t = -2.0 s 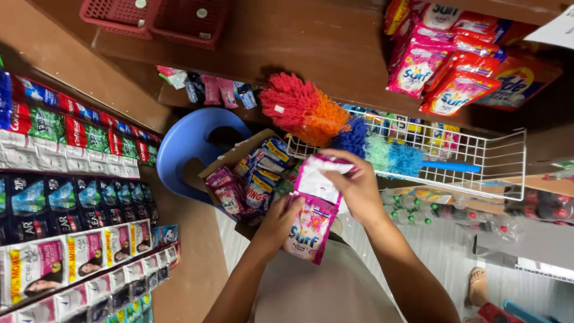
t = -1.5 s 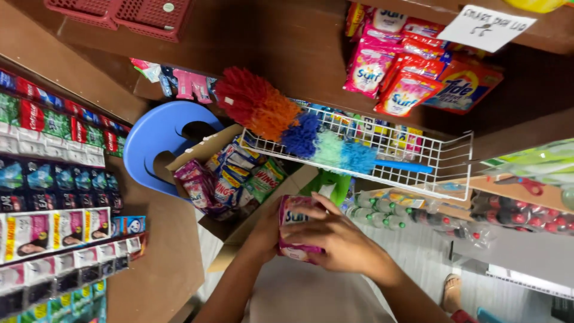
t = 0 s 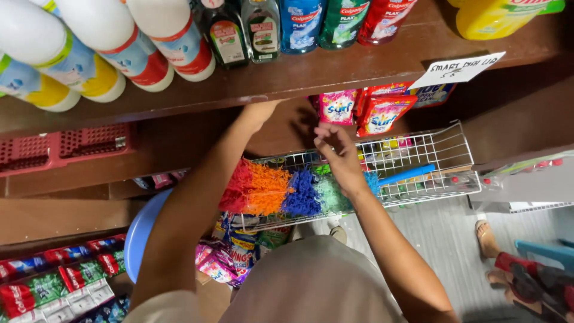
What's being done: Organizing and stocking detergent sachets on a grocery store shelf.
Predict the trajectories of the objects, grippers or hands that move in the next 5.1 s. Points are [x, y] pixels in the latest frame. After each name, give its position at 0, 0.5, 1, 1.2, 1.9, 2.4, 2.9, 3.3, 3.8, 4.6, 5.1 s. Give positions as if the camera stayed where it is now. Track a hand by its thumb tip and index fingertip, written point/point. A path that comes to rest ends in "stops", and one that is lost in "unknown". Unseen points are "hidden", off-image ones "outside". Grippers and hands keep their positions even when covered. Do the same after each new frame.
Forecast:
left hand: [288, 97]/[287, 86] [285, 96]/[283, 88] [282, 98]/[281, 92] [284, 99]/[282, 91] [288, 87]/[280, 77] [281, 61]/[274, 53] [274, 57]/[269, 50] [286, 75]/[283, 68] [276, 89]/[281, 84] [352, 254]/[339, 226] [211, 279]/[189, 274]
right hand: [317, 142]/[320, 125] [322, 149]/[321, 137] [323, 153]/[321, 141] [322, 155]/[322, 143] [319, 157]/[320, 147] [321, 160]/[318, 149] [324, 159]/[323, 148] [329, 163]/[327, 150] [333, 169]/[332, 154] [358, 213]/[306, 196] [284, 266]/[273, 254]

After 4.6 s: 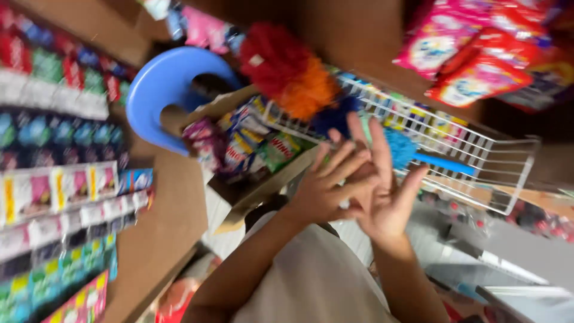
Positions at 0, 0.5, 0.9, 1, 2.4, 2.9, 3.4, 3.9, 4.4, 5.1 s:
pink Surf detergent sachet bundle: hidden hidden [217, 142] [220, 141] [219, 153] [220, 153] [199, 176] [215, 191] [197, 194] [197, 203]
left hand: [362, 209]/[372, 176] [203, 155]/[187, 137] [230, 146]/[206, 139] [232, 146]/[208, 143] [226, 154]/[213, 148] [233, 157]/[221, 158] [206, 179]/[200, 175] [215, 206]/[205, 208] [203, 215]/[191, 206] [179, 216]/[175, 200]
right hand: [419, 169]/[369, 122] [288, 181]/[286, 163] [255, 168]/[252, 157] [252, 166]/[250, 155] [274, 172]/[274, 161] [255, 181]/[251, 173] [243, 189]/[241, 181] [242, 165]/[234, 173] [221, 186]/[215, 184] [207, 201]/[197, 185]

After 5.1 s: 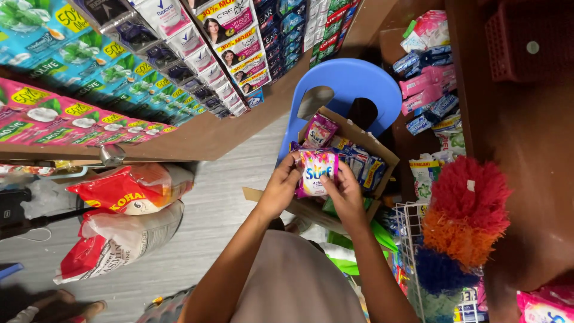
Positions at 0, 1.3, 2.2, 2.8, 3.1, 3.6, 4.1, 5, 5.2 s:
pink Surf detergent sachet bundle: [317, 172] [303, 187] [304, 175] [348, 186] [390, 192] [401, 211] [466, 235] hidden hidden
left hand: [301, 167]/[310, 155] [302, 182]/[304, 167] [279, 149]/[308, 153] [339, 163]/[348, 161] [383, 168]/[388, 175] [402, 193]/[412, 172] [471, 250]/[485, 212] [568, 224]/[562, 221] [539, 207]/[541, 202]
right hand: [323, 179]/[326, 161] [305, 217]/[324, 182] [328, 198]/[337, 183] [353, 210]/[370, 173] [384, 204]/[412, 183] [405, 213]/[412, 203] [481, 252]/[485, 237] [507, 278]/[504, 269] [506, 281]/[501, 271]

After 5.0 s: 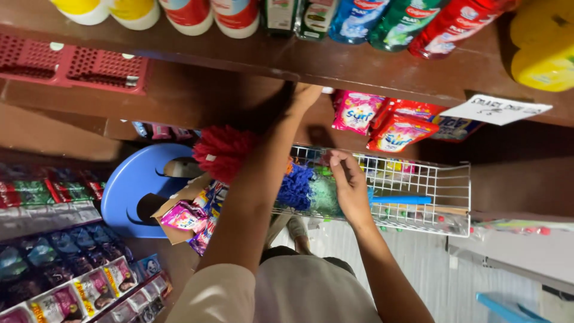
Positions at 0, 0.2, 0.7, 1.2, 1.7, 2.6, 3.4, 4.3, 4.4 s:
pink Surf detergent sachet bundle: hidden hidden hidden hidden hidden [317, 94] [318, 106] [328, 105] [329, 106]
left hand: [323, 72]/[323, 71] [316, 70]/[313, 65] [310, 67]/[308, 59] [324, 81]/[318, 71] [321, 81]/[318, 72] [317, 54]/[317, 47] [312, 66]/[314, 60] [309, 99]/[310, 88] [312, 100]/[316, 84]
right hand: [334, 161]/[330, 154] [336, 162]/[331, 157] [334, 166]/[330, 161] [336, 177]/[334, 172] [336, 178]/[333, 173] [312, 119]/[331, 102] [309, 104]/[331, 102] [314, 124]/[339, 106] [317, 120]/[336, 105]

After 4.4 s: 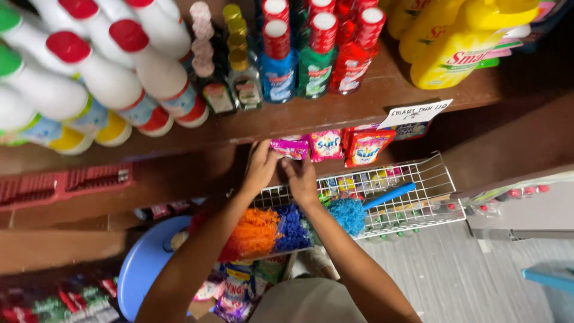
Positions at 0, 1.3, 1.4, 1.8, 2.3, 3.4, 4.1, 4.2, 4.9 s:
pink Surf detergent sachet bundle: [289, 148] [298, 141] [299, 141] [291, 140] [291, 139] [294, 134] stops
multicolored duster with blue handle: [291, 228] [291, 228] [291, 228] [291, 228] [291, 228] [296, 228] [222, 162] [211, 160] [219, 161]
left hand: [273, 147]/[272, 133] [287, 126]/[281, 122] [288, 128]/[284, 124] [297, 146]/[284, 127] [297, 146]/[291, 129] [260, 223]/[245, 197] [152, 308]/[158, 310] [171, 309]/[168, 308] [218, 294]/[204, 288]
right hand: [285, 161]/[297, 143] [319, 149]/[330, 150] [320, 148]/[330, 149] [317, 152]/[324, 149] [307, 167]/[309, 164] [344, 228]/[330, 210] [278, 204]/[275, 193] [262, 199]/[262, 187] [279, 231]/[278, 212]

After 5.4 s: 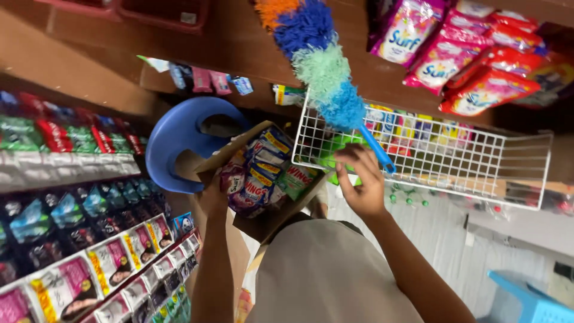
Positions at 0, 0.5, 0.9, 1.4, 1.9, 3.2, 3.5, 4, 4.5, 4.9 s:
pink Surf detergent sachet bundle: [230, 178] [291, 206] [362, 149] [398, 70] [399, 64] [385, 61] [380, 63] [383, 63] [388, 66] [377, 68]
left hand: [229, 182]/[219, 171] [279, 220]/[267, 206] [366, 177]/[338, 122] [376, 94]/[380, 45] [379, 86]/[378, 44] [375, 7]/[372, 1] [366, 20]/[363, 16] [374, 15]/[370, 9] [357, 39]/[359, 34] [359, 31]/[361, 32]
right hand: [338, 164]/[337, 156] [296, 236]/[291, 170] [354, 169]/[366, 132] [389, 82]/[398, 79] [393, 88]/[412, 70] [390, 68]/[414, 59] [388, 69]/[413, 59] [387, 69]/[402, 75] [392, 69]/[403, 74] [415, 87]/[437, 84]

